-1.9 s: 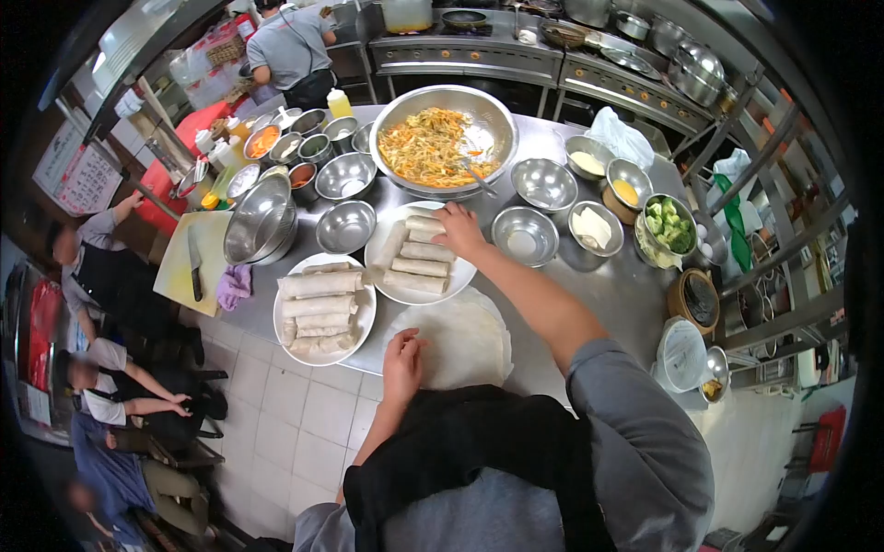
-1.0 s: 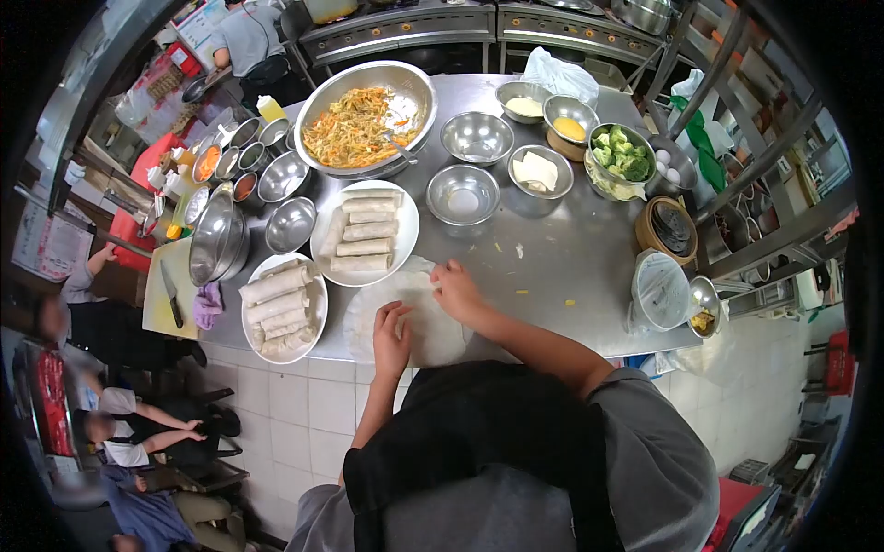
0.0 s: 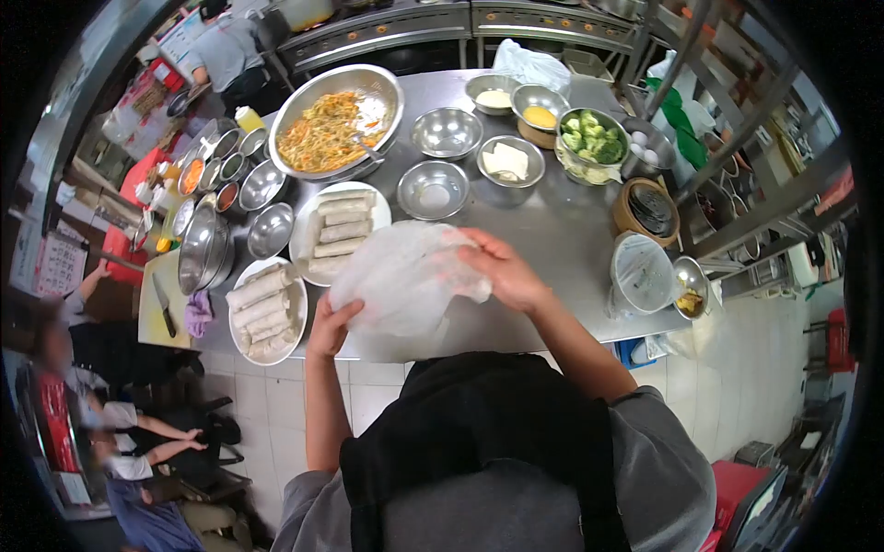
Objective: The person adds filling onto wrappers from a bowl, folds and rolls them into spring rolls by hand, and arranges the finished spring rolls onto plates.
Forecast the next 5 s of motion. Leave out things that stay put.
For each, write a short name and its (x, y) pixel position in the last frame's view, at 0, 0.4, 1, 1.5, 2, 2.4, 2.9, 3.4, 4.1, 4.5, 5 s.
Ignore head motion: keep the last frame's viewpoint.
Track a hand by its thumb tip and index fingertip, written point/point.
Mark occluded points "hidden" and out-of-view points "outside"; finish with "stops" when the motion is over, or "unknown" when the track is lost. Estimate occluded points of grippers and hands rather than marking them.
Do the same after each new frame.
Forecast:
thin round spring roll wrapper: (407, 277) (523, 270) (520, 264) (508, 281) (507, 269) (505, 269) (504, 269) (495, 267) (497, 275) stops
metal spoon: (367, 148) (367, 148) (367, 148) (367, 148) (367, 148) (367, 148) (367, 148) (367, 148) (363, 121) (358, 120) (362, 109)
left hand: (357, 304)/(356, 279) (481, 255)/(485, 232) (484, 300)/(491, 283) (481, 312)/(478, 307) (472, 288)/(472, 279) (469, 290)/(470, 284) (485, 300)/(501, 288) (477, 300)/(488, 283) (387, 321)/(394, 308) stops
right hand: (460, 252)/(445, 237) (567, 277)/(584, 253) (566, 287)/(562, 273) (549, 333)/(549, 310) (553, 288)/(560, 279) (547, 285)/(553, 283) (553, 282)/(556, 277) (525, 253)/(523, 241) (372, 114)/(375, 117) (377, 103)/(371, 109) (383, 94)/(380, 97)

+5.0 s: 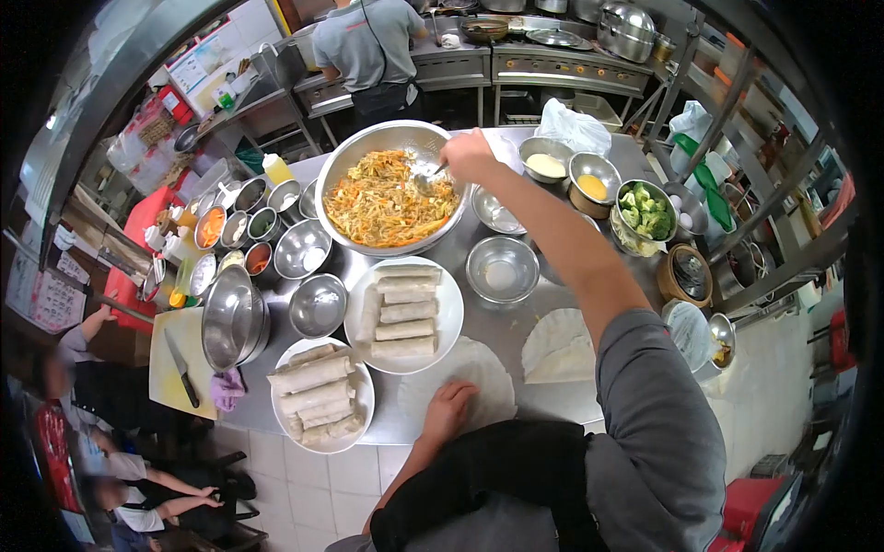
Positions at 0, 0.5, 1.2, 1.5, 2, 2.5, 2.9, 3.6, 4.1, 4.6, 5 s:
metal spoon: (430, 177) (440, 181) (434, 190) (440, 194) (449, 193) (441, 198) (443, 189) (606, 333) (606, 346) (614, 349) (618, 354)
portion of shredded vegetable filling: hidden hidden hidden hidden (435, 192) (427, 199) (428, 189) (584, 343) (590, 355) stops
left hand: (464, 402)/(474, 392) (466, 403)/(477, 392) (468, 405)/(479, 395) (468, 407)/(479, 396) (470, 412)/(482, 402) (475, 417)/(485, 406) (488, 411)/(499, 401) (541, 388)/(548, 378) (579, 372)/(585, 354) (583, 375)/(581, 346) (576, 372)/(574, 346)
right hand: (454, 162)/(449, 164) (454, 175)/(454, 173) (447, 205)/(449, 203) (443, 204)/(447, 202) (457, 192)/(465, 195) (448, 193)/(457, 204) (458, 189)/(460, 198) (630, 331)/(623, 334) (631, 348)/(625, 343) (643, 360)/(637, 354) (646, 366)/(641, 360)

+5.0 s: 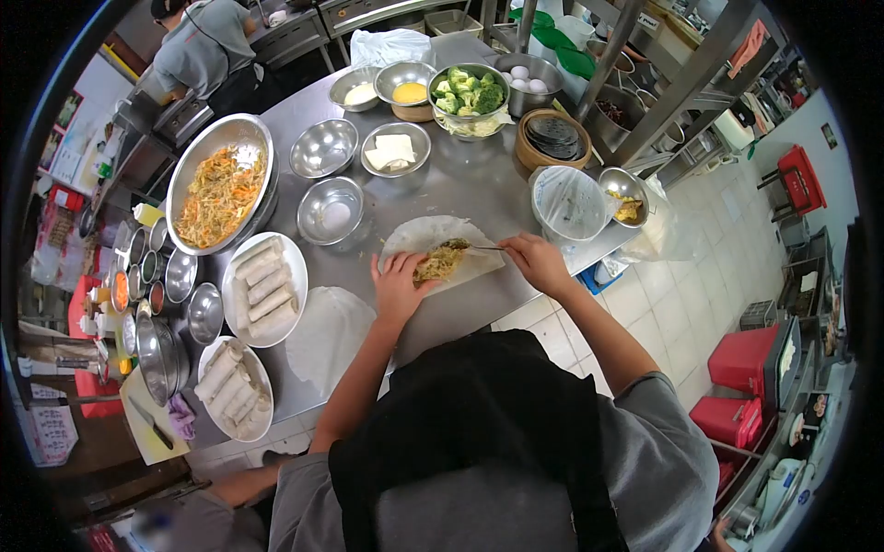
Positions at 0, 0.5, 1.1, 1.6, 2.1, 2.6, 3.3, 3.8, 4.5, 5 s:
metal spoon: (477, 247) (365, 159) (253, 192) stops
portion of shredded vegetable filling: (439, 262) (432, 260) (434, 260) (436, 257) (431, 262) (431, 261) (421, 269) (442, 257) (431, 267) (427, 269)
left hand: (436, 282)/(423, 256) (425, 283)/(409, 255) (420, 292)/(408, 261) (441, 265)/(424, 237) (414, 275)/(397, 257) (405, 301)/(393, 283) (382, 324)/(371, 311) (438, 286)/(428, 246) (434, 276)/(425, 252) (423, 279)/(415, 267)
right hand: (509, 250)/(503, 246) (406, 172)/(398, 165) (396, 205)/(397, 202) (453, 259)/(440, 244) (455, 252)/(450, 238) (451, 242)/(450, 235) (250, 206)/(249, 204) (469, 233)/(459, 233) (454, 268)/(449, 255) (443, 269)/(440, 257)

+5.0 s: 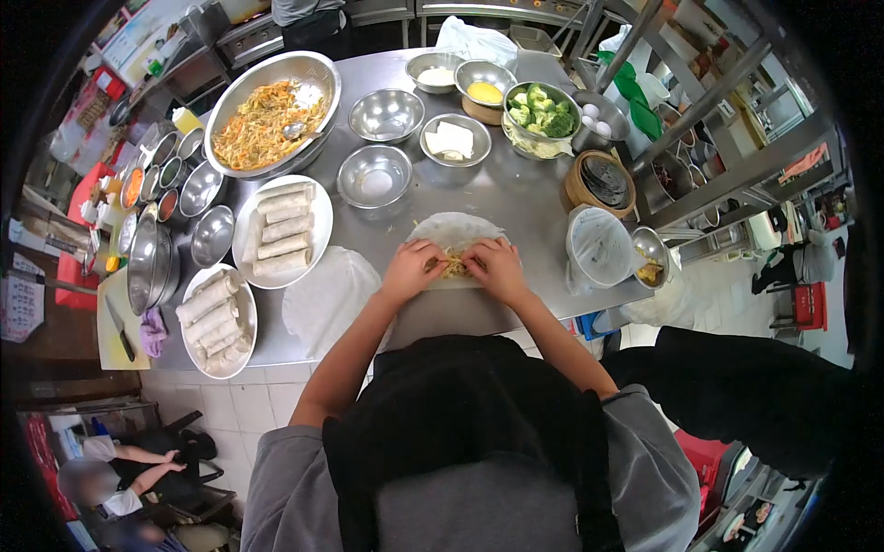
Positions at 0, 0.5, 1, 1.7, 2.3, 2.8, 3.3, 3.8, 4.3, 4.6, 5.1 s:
left hand: (446, 271)/(442, 258) (448, 279)/(453, 248) (443, 281)/(451, 250) (435, 279)/(437, 252) (453, 274)/(457, 255) (451, 269)/(450, 257) (439, 274)/(441, 249) (445, 278)/(447, 249) (441, 281)/(445, 249) (428, 277)/(435, 250) (439, 278)/(446, 251)
right hand: (467, 268)/(468, 256) (470, 276)/(468, 253) (460, 276)/(456, 252) (492, 273)/(492, 253) (495, 260)/(492, 249) (469, 262)/(466, 251) (461, 273)/(462, 248) (464, 278)/(459, 251) (479, 279)/(474, 252) (489, 274)/(483, 250) (485, 273)/(481, 254)

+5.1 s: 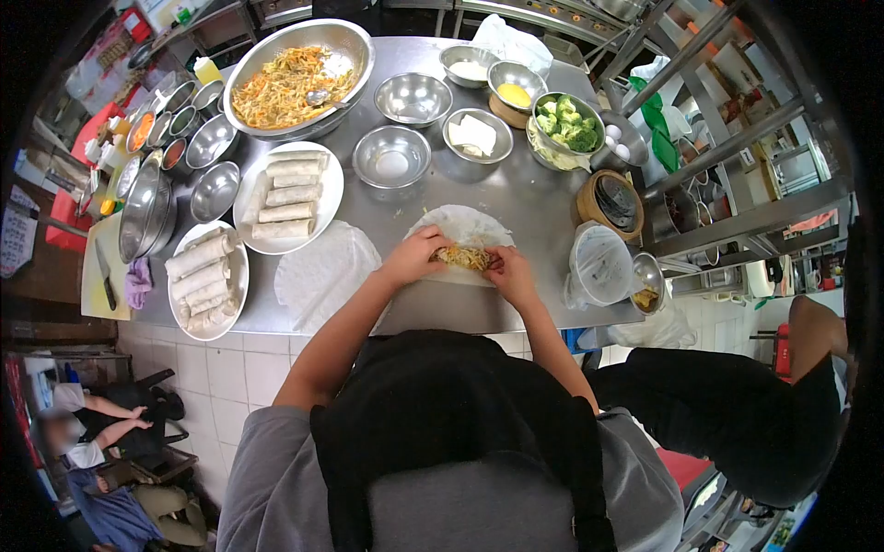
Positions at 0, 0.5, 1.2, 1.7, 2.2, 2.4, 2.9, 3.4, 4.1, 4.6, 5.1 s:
thin round spring roll wrapper: (461, 243) (461, 243) (456, 244) (466, 245) (478, 246) (478, 245) (473, 244) (470, 245) (477, 246) stops
portion of shredded vegetable filling: (464, 257) (466, 257) (449, 253) (441, 256) (449, 257) (452, 259) (472, 259) stops
left hand: (441, 269)/(452, 244) (450, 271)/(458, 243) (404, 247)/(394, 242) (425, 258)/(415, 254) (446, 262)/(442, 254) (444, 266)/(442, 249) (451, 274)/(452, 247) (453, 271)/(454, 251) (447, 269)/(458, 252) (472, 275)/(479, 247) (477, 278)/(482, 247)
right hand: (487, 272)/(486, 252) (487, 270)/(485, 252) (463, 254)/(466, 237) (436, 264)/(436, 248) (446, 261)/(446, 229) (447, 271)/(449, 228) (475, 264)/(470, 220) (490, 245)/(480, 212) (509, 270)/(520, 263) (512, 268)/(519, 267) (513, 270)/(520, 271)

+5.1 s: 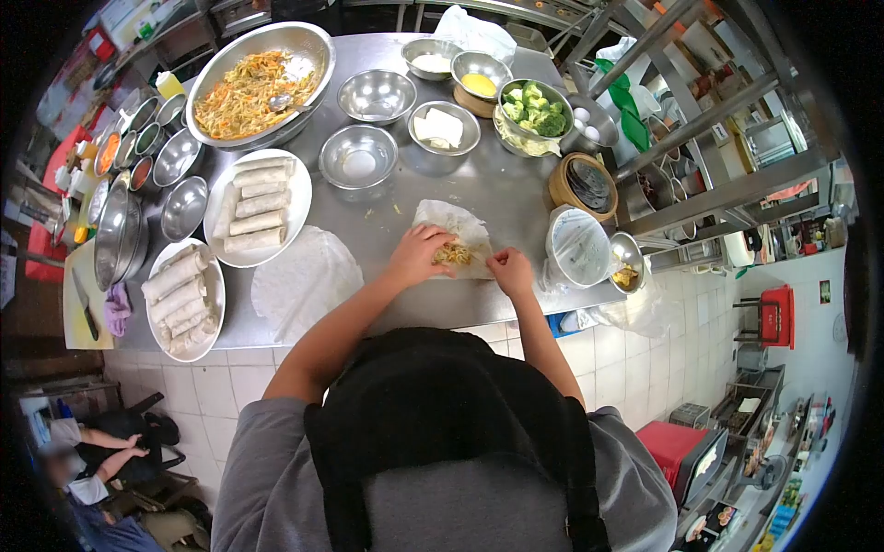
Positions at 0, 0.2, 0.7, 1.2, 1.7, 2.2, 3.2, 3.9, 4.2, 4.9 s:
thin round spring roll wrapper: (453, 240) (453, 239) (438, 234) stops
left hand: (454, 272)/(457, 240) (450, 267)/(455, 246) (446, 275)/(450, 230) (429, 279)/(428, 267) (432, 281)/(432, 273) (434, 277)/(437, 271) (419, 277)/(427, 264) (420, 278)/(431, 261) (423, 276)/(435, 269) (434, 267)/(434, 261)
right hand: (489, 260)/(497, 260) (491, 255)/(497, 253) (446, 251)/(456, 235) (447, 258)/(447, 242) (443, 258)/(446, 242) (457, 281)/(454, 265) (457, 268)/(453, 257) (457, 281)/(444, 266) (454, 275)/(452, 268) (458, 278)/(459, 257)

